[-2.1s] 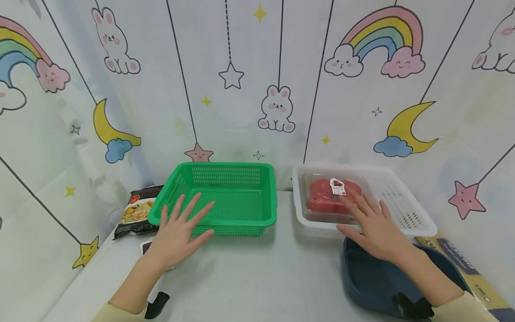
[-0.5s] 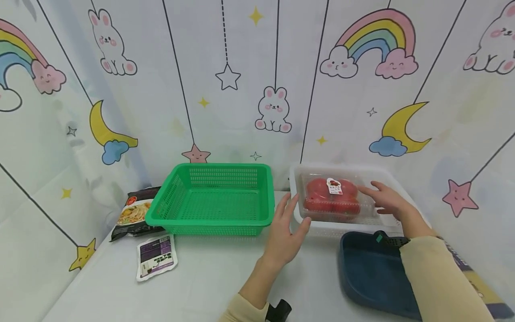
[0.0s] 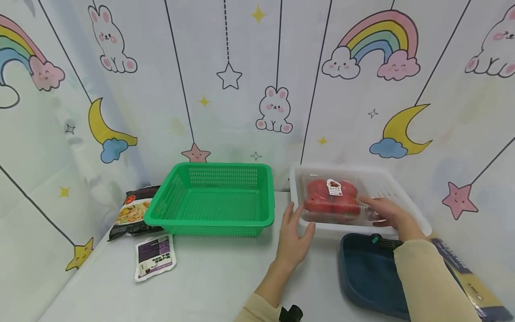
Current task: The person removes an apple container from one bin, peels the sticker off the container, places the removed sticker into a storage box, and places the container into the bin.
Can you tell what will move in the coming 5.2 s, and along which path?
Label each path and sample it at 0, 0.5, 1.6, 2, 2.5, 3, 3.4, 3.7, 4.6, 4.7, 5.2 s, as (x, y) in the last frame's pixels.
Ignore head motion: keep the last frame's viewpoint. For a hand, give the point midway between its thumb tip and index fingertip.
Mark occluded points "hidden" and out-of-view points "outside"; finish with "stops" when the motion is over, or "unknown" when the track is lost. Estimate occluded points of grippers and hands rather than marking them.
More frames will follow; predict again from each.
clear plastic container of red fruit: (333, 198) (334, 197) (344, 188) (346, 182) (336, 181) (317, 193) (298, 205) (287, 221) (275, 264) (274, 268) (272, 276)
white sticker with red fruit picture: (334, 188) (334, 187) (343, 175) (347, 169) (336, 167) (318, 177) (302, 192) (289, 207) (274, 249) (273, 252) (271, 262)
left hand: (311, 213) (309, 217) (309, 217) (306, 211) (289, 195) (261, 190) (247, 200) (236, 213) (219, 254) (220, 259) (223, 270)
right hand: (368, 201) (367, 200) (377, 186) (384, 181) (378, 183) (360, 194) (346, 210) (334, 221) (323, 247) (322, 251) (317, 262)

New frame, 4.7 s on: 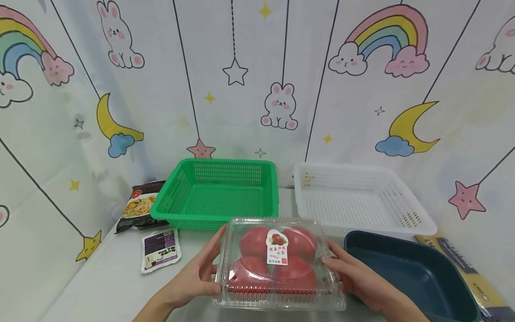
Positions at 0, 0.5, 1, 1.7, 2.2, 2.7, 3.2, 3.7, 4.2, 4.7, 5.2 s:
left hand: (224, 254) (228, 264) (229, 260) (231, 263) (230, 257) (241, 245) (247, 247) stops
right hand: (326, 248) (320, 259) (317, 259) (317, 258) (325, 250) (315, 226) (283, 230) (274, 237) (273, 240) stops

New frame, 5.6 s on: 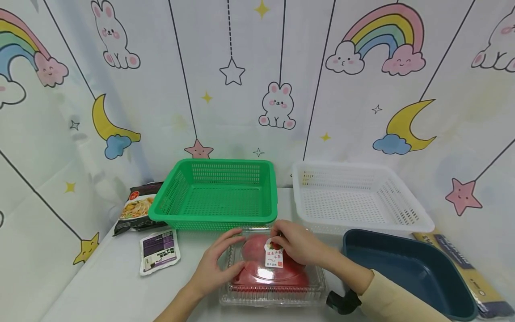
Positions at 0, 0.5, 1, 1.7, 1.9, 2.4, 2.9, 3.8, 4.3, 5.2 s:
white sticker with red fruit picture: (274, 254) (276, 253) (291, 241) (336, 250) (351, 257) (367, 266) (359, 273) (357, 267) stops
right hand: (275, 241) (279, 239) (297, 224) (339, 233) (356, 242) (364, 250) (364, 257) (359, 242) (339, 237) (316, 244)

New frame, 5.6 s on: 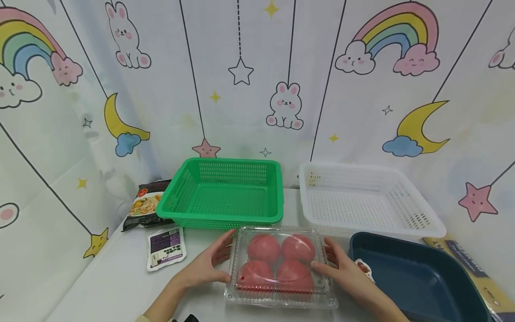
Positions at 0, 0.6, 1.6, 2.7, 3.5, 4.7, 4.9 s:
clear plastic container of red fruit: (280, 266) (280, 266) (284, 255) (275, 209) (244, 176) (225, 180) (225, 181)
left hand: (234, 253) (235, 254) (233, 242) (216, 227) (204, 220) (205, 214) (205, 213)
right hand: (321, 252) (317, 259) (334, 248) (320, 205) (278, 173) (252, 176) (250, 177)

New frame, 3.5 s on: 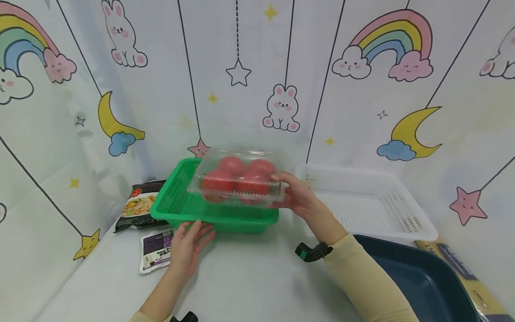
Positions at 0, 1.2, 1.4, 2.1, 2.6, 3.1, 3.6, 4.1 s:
clear plastic container of red fruit: (240, 177) (221, 181) (221, 183) (217, 189) (211, 189) stops
right hand: (274, 175) (248, 178) (246, 179) (246, 188) (245, 187) (247, 188) (248, 187) (260, 183)

